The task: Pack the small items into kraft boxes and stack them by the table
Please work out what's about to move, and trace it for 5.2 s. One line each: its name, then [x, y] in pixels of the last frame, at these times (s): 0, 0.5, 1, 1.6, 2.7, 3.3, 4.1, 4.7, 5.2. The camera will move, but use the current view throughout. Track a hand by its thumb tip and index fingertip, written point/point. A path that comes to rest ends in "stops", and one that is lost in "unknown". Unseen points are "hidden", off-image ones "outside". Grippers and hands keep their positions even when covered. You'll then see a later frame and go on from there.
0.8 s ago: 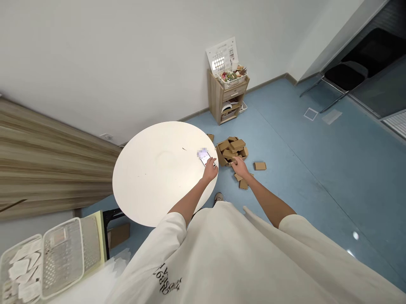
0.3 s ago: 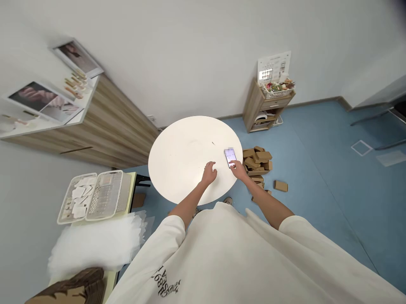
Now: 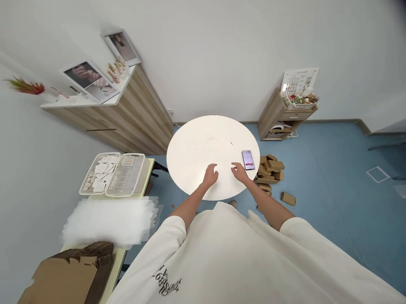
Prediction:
small clear plastic case with white card: hidden hidden hidden hidden [127, 162] [174, 158] [214, 171] stops
left hand: [216, 172]/[218, 165] [177, 183]/[179, 176] [159, 185]/[159, 179] [137, 175]/[137, 169] [130, 164]/[124, 160] [175, 163]/[171, 158] [212, 180]/[211, 172] [210, 178]/[210, 172] [210, 170]/[209, 167]
right hand: [232, 168]/[231, 164] [191, 178]/[189, 174] [174, 176]/[171, 173] [149, 172]/[147, 170] [142, 169]/[140, 166] [179, 162]/[178, 161] [219, 175]/[218, 172] [219, 176]/[218, 171] [219, 169]/[217, 169]

